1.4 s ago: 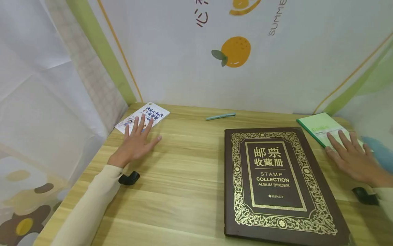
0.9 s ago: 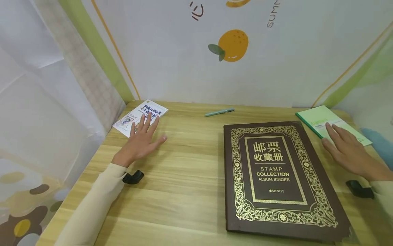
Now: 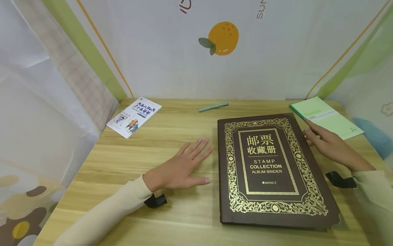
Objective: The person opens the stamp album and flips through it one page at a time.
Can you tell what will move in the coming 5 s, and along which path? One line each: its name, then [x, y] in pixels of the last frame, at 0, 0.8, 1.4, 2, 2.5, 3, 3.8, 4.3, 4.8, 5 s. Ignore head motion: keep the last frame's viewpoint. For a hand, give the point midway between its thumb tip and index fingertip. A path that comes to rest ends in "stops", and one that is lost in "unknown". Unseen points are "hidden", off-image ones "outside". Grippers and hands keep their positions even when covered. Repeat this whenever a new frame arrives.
brown stamp album binder: [270, 167] [269, 165] [269, 160] [258, 157] [244, 159] [232, 169] [230, 173] [227, 173] [221, 172] [220, 173]
left hand: [211, 163] [234, 194] [229, 193] [222, 193] [216, 192] [212, 188] [191, 158] [192, 159] unknown
right hand: [307, 124] [301, 128] [298, 111] [284, 90] unknown

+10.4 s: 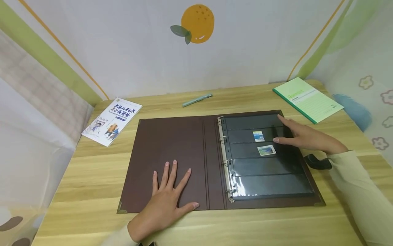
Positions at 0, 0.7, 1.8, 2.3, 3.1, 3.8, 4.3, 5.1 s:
right hand: [278, 126] [278, 122] [290, 117] [287, 96] [245, 119] [226, 142] [221, 143] [217, 144]

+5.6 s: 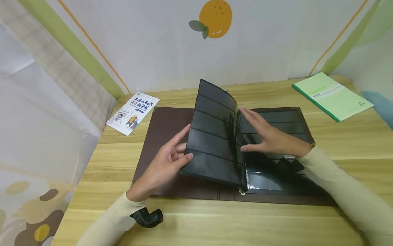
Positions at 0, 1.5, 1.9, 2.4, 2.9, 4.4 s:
left hand: [191, 141] [169, 161] [170, 163] [173, 168] [185, 167] unknown
right hand: [242, 130] [282, 131] [281, 132] unknown

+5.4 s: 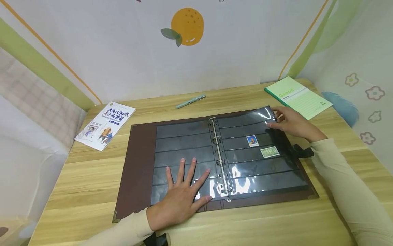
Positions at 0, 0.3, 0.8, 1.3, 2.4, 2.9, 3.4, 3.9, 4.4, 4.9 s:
right hand: [270, 117] [271, 117] [277, 118] [274, 103] [269, 95] unknown

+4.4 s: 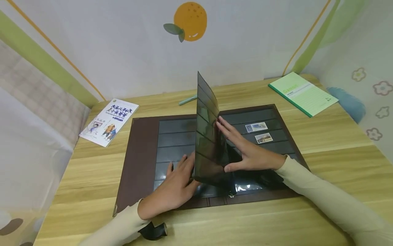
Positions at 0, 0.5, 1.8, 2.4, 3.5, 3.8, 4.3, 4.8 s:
left hand: [201, 163] [175, 140] [169, 158] [159, 167] [162, 175] [198, 178] [211, 177] unknown
right hand: [221, 147] [214, 149] [255, 136] [257, 139] [258, 138] unknown

